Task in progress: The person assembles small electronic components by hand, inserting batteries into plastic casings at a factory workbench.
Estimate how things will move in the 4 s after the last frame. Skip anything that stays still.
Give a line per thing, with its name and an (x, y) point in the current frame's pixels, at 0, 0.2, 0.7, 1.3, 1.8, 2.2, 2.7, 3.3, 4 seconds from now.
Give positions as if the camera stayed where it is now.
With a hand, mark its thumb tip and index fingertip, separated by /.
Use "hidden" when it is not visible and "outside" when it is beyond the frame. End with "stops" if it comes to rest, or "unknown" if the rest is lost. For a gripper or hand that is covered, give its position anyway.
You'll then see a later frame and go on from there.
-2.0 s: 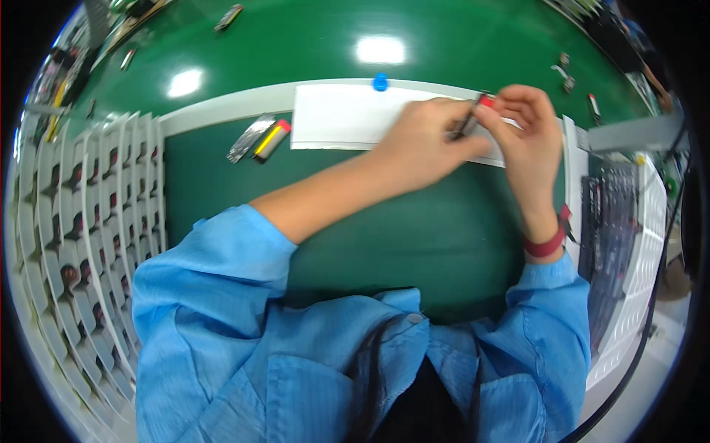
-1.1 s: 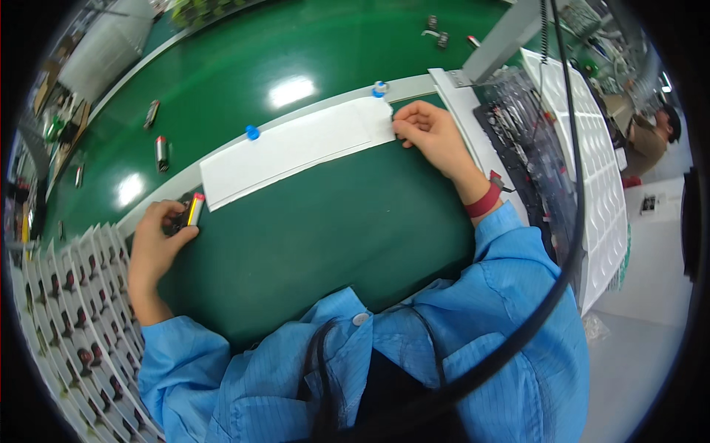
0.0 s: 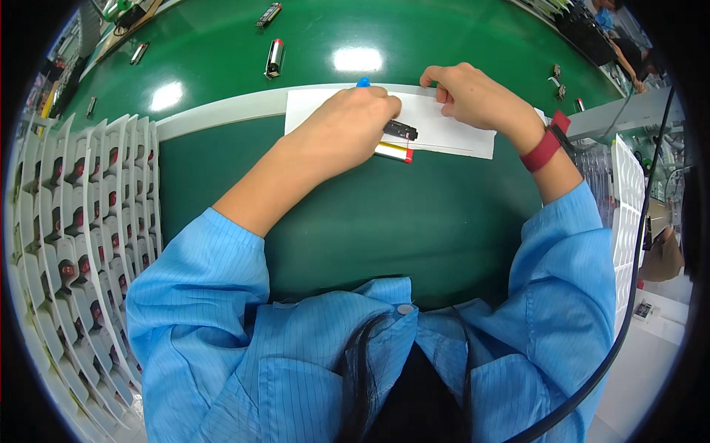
circuit board with red-tipped battery: (396, 141) (426, 149) (443, 154) (446, 152) (443, 108) (443, 103) (441, 95) (439, 102) (442, 105)
white adhesive tape strip: hidden hidden hidden hidden (447, 85) (456, 81) (480, 97) (435, 100) (437, 100)
left hand: (383, 123)/(384, 114) (397, 139)/(403, 133) (429, 152)/(438, 140) (430, 152)/(437, 141) (429, 103)/(438, 83) (423, 98)/(425, 87) (422, 88)/(426, 88) (420, 95)/(428, 98) (430, 104)/(430, 102)
right hand: (451, 104)/(432, 87) (451, 106)/(431, 87) (450, 118)/(435, 96) (456, 107)/(444, 98) (473, 87)/(463, 74) (458, 99)/(479, 62) (491, 85)/(514, 66) (461, 94)/(473, 82) (457, 96)/(475, 84)

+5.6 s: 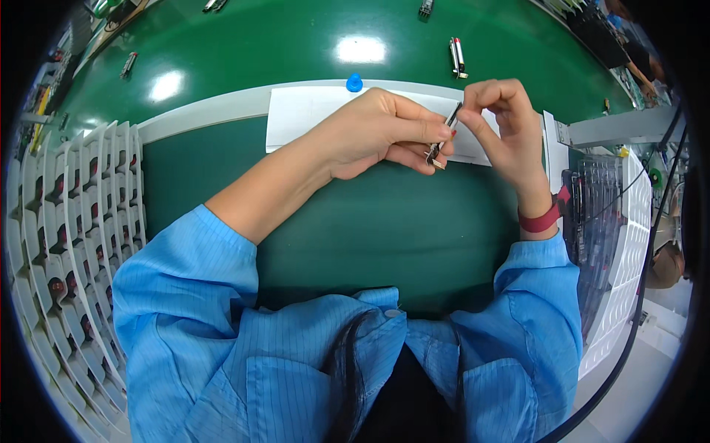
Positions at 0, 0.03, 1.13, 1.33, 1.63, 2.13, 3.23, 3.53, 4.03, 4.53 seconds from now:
circuit board with red-tipped battery: (445, 135) (444, 136) (443, 122) (426, 100) (436, 97) (444, 111) (443, 117) (446, 126) (228, 25) (199, 64)
white adhesive tape strip: (450, 122) (451, 121) (449, 114) (461, 105) (580, 96) stops
left hand: (446, 126)/(452, 135) (445, 125)/(450, 137) (441, 109)/(454, 130) (424, 87)/(442, 105) (423, 88)/(450, 94) (432, 103)/(448, 102) (446, 146)/(444, 122) (436, 157)/(435, 143) (236, 36)/(220, 29) outside
right hand: (462, 111)/(477, 97) (461, 114)/(476, 103) (466, 107)/(477, 106) (490, 99)/(502, 97) (479, 87)/(467, 63) (469, 102)/(463, 74) (448, 99)/(468, 90) (446, 114)/(460, 88) (477, 88)/(468, 84) (458, 97)/(454, 97)

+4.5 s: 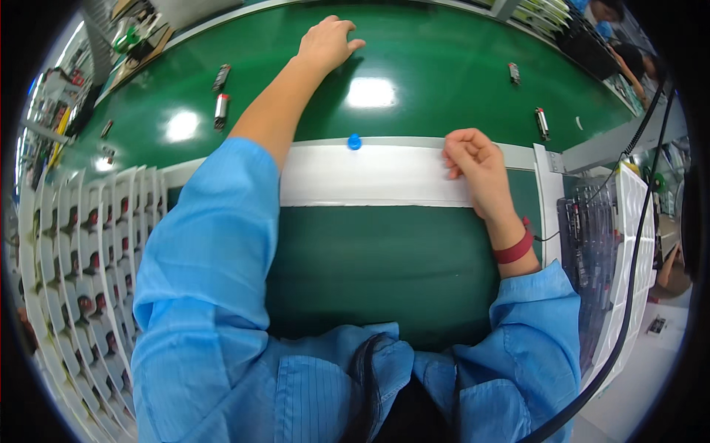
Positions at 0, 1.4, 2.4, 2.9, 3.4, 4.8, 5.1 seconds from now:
circuit board with red-tipped battery: hidden (406, 191) (395, 181) (392, 189) (388, 184) (386, 184) (393, 194)
left hand: (353, 40)/(346, 32) (408, 169)/(420, 159) (404, 151)/(417, 154) (409, 159)/(421, 160) (414, 161)/(423, 162) (413, 162)/(420, 158) (413, 164)/(425, 169)
right hand: (454, 144)/(450, 143) (469, 158)/(463, 149) (445, 148)/(457, 142) (440, 152)/(458, 146) (441, 154)/(458, 149) (441, 147)/(458, 138) (446, 157)/(447, 137)

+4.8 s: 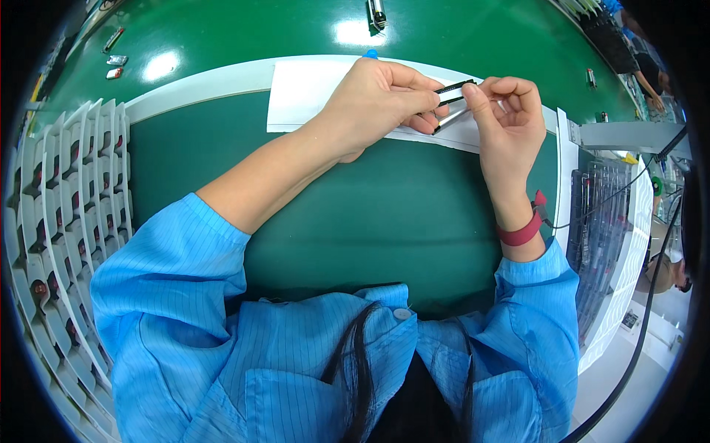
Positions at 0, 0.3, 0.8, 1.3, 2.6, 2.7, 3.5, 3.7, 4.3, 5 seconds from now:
circuit board with red-tipped battery: (453, 104) (465, 117) (460, 108) (471, 112) (457, 82) (480, 79) (496, 134) (488, 99) (487, 107) (462, 110)
white adhesive tape strip: (450, 95) (467, 97) (463, 97) (472, 97) (527, 57) (530, 55) (609, 104) stops
left hand: (439, 96)/(443, 94) (444, 96)/(452, 106) (445, 104)/(445, 113) (457, 111)/(468, 104) (440, 93)/(453, 90) (444, 87)/(461, 88) (444, 117)/(461, 122) (448, 103)/(455, 90) (448, 115)/(456, 99) (453, 140)/(455, 119)
right hand: (472, 85)/(491, 79) (479, 96)/(478, 75) (463, 101)/(470, 73) (475, 92)/(495, 68) (489, 97)/(503, 87) (517, 82)/(527, 70) (500, 135)/(481, 77) (484, 90)/(486, 62) (469, 91)/(486, 75) (465, 107)/(482, 72)

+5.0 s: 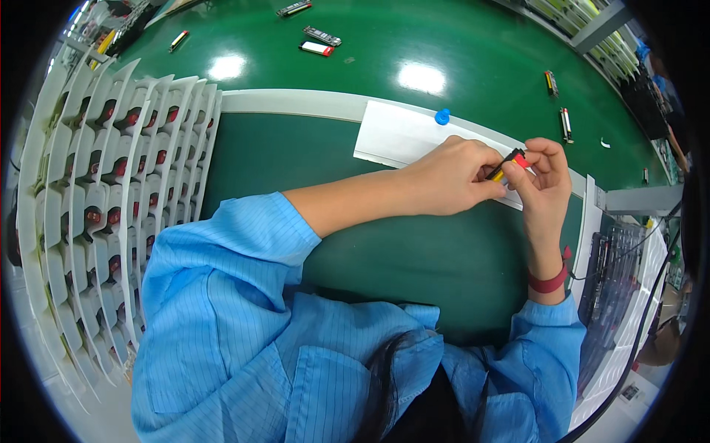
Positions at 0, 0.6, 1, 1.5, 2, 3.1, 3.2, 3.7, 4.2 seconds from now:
circuit board with red-tipped battery: (506, 168) (455, 120) (419, 93) (376, 66) stops
circuit board with red-tipped battery: (319, 42) (319, 42) (355, 47) (504, 142) (498, 162) (492, 169) stops
white adhesive tape strip: hidden hidden hidden hidden hidden (530, 164) (500, 161) (496, 159) (493, 162)
left hand: (496, 192)/(499, 175) (309, 40)/(303, 30) (338, 32)/(349, 25) (475, 119)/(481, 110) (475, 141)/(485, 142) (487, 148)/(488, 154) stops
right hand: (508, 166)/(525, 138) (530, 142)/(526, 134) (544, 149)/(539, 145) (513, 175)/(509, 160) (512, 162)/(509, 148) (556, 164)/(561, 158) (529, 160)/(535, 155) (520, 159)/(527, 156) (514, 161)/(521, 159)

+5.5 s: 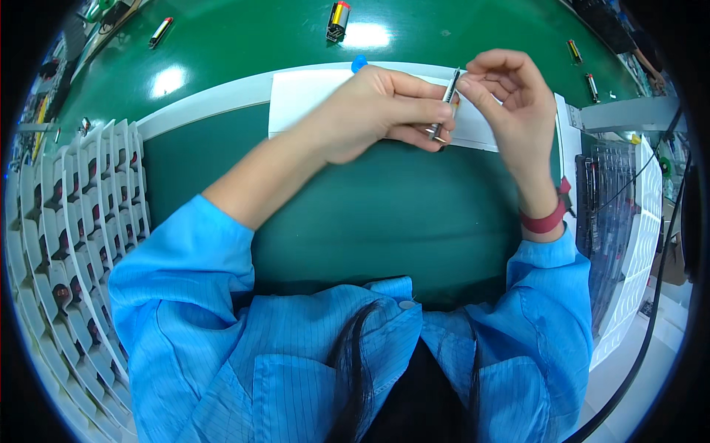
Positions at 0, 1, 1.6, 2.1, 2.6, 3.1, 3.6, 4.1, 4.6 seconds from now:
circuit board with red-tipped battery: (445, 107) (448, 109) (453, 86) (447, 92) (443, 97) (441, 100) (442, 101) (444, 96) (451, 100)
white adhesive tape strip: (450, 91) (456, 91) (498, 44) stops
left hand: (447, 120)/(460, 119) (444, 106)/(459, 114) (432, 75)/(458, 79) (425, 84)/(445, 84) (435, 109)/(442, 92) (435, 111)/(443, 95) (437, 111)/(445, 101) (444, 123)/(449, 103) (436, 122)/(439, 102)
right hand: (463, 90)/(467, 70) (470, 84)/(483, 73) (489, 72)/(482, 52) (487, 85)/(465, 56) (463, 82)/(463, 62) (458, 82)/(464, 59) (459, 84)/(465, 59) (454, 83)/(469, 61) (465, 95)/(473, 63)

